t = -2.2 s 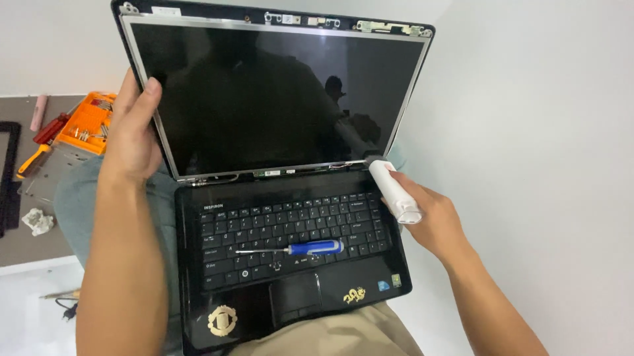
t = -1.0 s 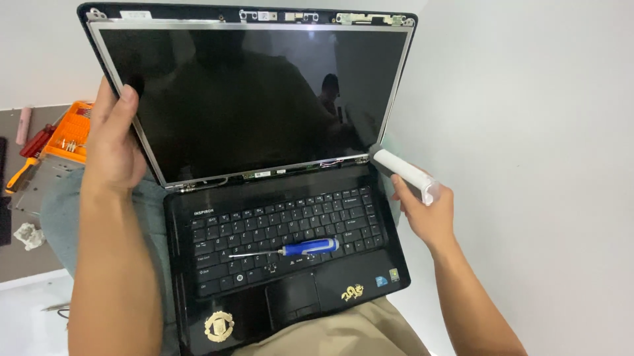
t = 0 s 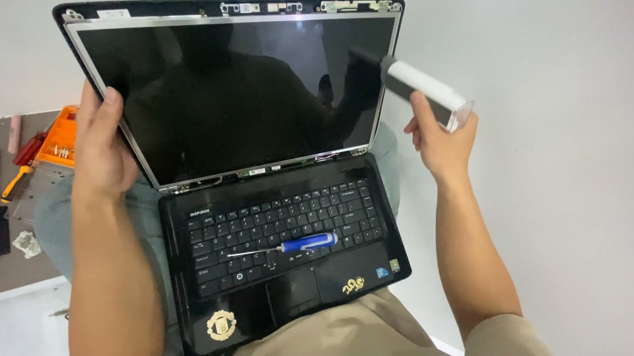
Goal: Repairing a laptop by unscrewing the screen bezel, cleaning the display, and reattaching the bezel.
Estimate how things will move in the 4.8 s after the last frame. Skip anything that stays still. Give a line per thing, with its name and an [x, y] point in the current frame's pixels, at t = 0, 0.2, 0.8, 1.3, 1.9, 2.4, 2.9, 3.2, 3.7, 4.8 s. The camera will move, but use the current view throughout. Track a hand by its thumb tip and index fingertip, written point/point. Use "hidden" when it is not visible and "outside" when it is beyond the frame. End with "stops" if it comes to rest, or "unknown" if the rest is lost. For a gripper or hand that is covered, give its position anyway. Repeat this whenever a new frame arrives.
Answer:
white and grey cleaning brush: [426, 94] [419, 120] [444, 142] [413, 106] [405, 110] [402, 115] [397, 121] [394, 125] [395, 127] [392, 134]
right hand: [416, 93]/[414, 112] [412, 121]/[408, 136] [445, 135]/[454, 134] [393, 94]/[398, 94] [386, 107]/[389, 103] [382, 118]/[386, 114] [382, 131]/[388, 126] [380, 136]/[387, 133] [380, 138]/[383, 135] [376, 145]/[379, 137]

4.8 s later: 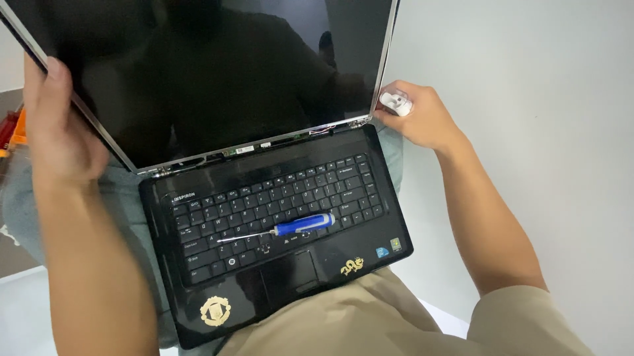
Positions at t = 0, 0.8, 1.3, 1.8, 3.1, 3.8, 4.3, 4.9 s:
left hand: [62, 68]/[56, 14] [63, 65]/[60, 15] [61, 65]/[59, 14] [60, 62]/[55, 13] [58, 63]/[52, 14] [61, 65]/[55, 16] [62, 68]/[60, 19] [53, 75]/[67, 77]
right hand: [377, 116]/[380, 106] [374, 117]/[382, 114] [373, 119]/[380, 113] [373, 118]/[381, 110] [377, 115]/[381, 96] [381, 99]/[385, 98] [380, 109]/[383, 95] [393, 117]/[390, 104]

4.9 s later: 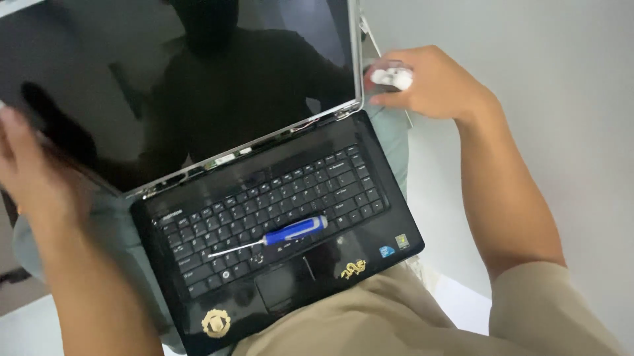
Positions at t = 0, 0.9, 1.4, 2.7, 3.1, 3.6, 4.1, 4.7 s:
white and grey cleaning brush: [390, 77] [367, 85] [368, 85] [375, 77] [390, 64] [390, 58] stops
black laptop: [243, 160] [269, 146] [264, 148] [267, 143] [266, 141] [265, 142] [269, 139] [271, 140]
left hand: [9, 118]/[27, 116] [321, 143]/[325, 123] [338, 110]/[346, 108] [337, 105]/[349, 102] [336, 113]/[349, 104] [339, 114]/[350, 107] [349, 104]/[356, 101] [366, 84]/[366, 109]
right hand: [374, 98]/[370, 83] [362, 103]/[373, 78] [359, 106]/[373, 78] [366, 100]/[380, 80] [376, 86]/[375, 70] [373, 81]/[374, 67] stops

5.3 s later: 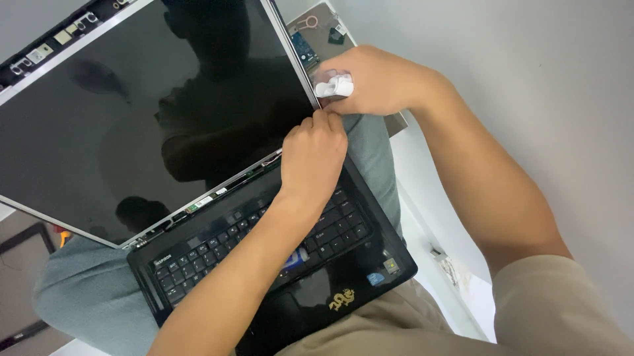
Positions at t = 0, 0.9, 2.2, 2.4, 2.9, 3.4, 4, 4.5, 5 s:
white and grey cleaning brush: [334, 86] [330, 97] [324, 110] [323, 112] [324, 115] [321, 115] [310, 119] [325, 100] [81, 281]
black laptop: [228, 189] [224, 193] [221, 199] [220, 199] [223, 201] [221, 203] [223, 205] [184, 227] [153, 242]
left hand: [319, 128]/[328, 137] [315, 135]/[307, 147] [297, 162]/[308, 151] [299, 163]/[306, 152] [302, 165]/[307, 158] [273, 183]/[273, 168] [94, 225]/[101, 213] outside/[17, 188] outside/[27, 211]
right hand: [327, 109]/[325, 102] [329, 124]/[328, 104] [318, 136]/[316, 99] [317, 136]/[317, 99] [320, 134]/[327, 102] [307, 141]/[327, 106] [296, 142]/[320, 108] [299, 120]/[313, 90] [83, 304]/[59, 287]

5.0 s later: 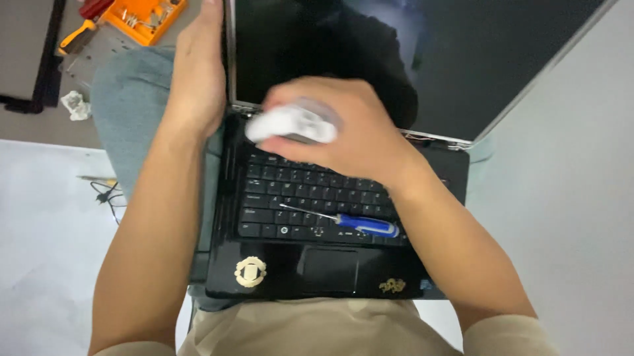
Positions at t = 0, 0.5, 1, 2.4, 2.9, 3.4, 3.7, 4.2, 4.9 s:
white and grey cleaning brush: [292, 124] [247, 116] [251, 100] [365, 125] [493, 157] [465, 152] [537, 168] [563, 204] [470, 211]
black laptop: [345, 136] [324, 143] [320, 140] [346, 142] [355, 147] [357, 145] [355, 145] [359, 143] [383, 150]
left hand: [213, 1]/[256, 10] [197, 8]/[247, 11] [204, 13]/[242, 29] [209, 10]/outside [221, 13]/outside [232, 11]/outside [234, 11]/[257, 9] [264, 30]/[262, 18] [288, 57]/[271, 3]
right hand: [268, 145]/[271, 113] [226, 141]/[226, 116] [229, 135]/[253, 119] [346, 143]/[346, 123] [475, 165]/[477, 150] [450, 167]/[450, 140] [512, 171]/[516, 165] [542, 189]/[535, 190] [476, 225]/[465, 204]

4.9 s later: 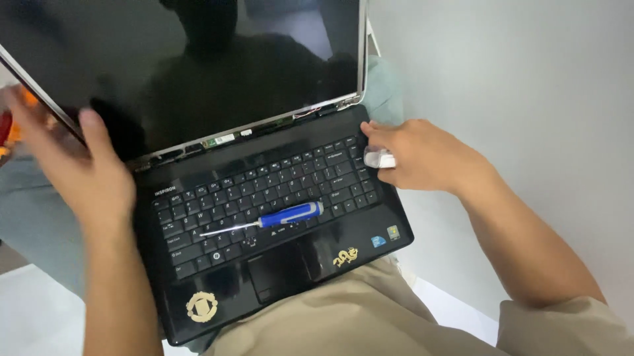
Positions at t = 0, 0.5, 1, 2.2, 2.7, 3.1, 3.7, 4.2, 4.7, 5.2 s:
white and grey cleaning brush: [379, 157] [391, 165] [398, 160] [403, 151] [409, 153] [375, 170] [372, 178] [491, 151] [437, 176] [396, 147]
black laptop: [244, 146] [250, 140] [258, 135] [242, 141] [247, 145] [249, 145] [260, 142] [271, 137] [269, 137] [234, 152]
left hand: [90, 113]/[24, 80] [325, 147]/[326, 116] [334, 130]/[332, 108] [340, 163]/[337, 128] [343, 156]/[342, 132] [349, 156]/[348, 131] [358, 145]/[365, 123] [360, 143]/[371, 118] [363, 141]/[368, 119] [303, 168]/[312, 145]
right hand: [389, 168]/[373, 153] [391, 177]/[386, 165] [389, 170]/[389, 160] [386, 163]/[386, 155] [392, 163]/[393, 158] [382, 179]/[381, 172] [383, 186]/[377, 170] [461, 148]/[471, 144] [420, 165]/[428, 160] [394, 122]/[407, 118]

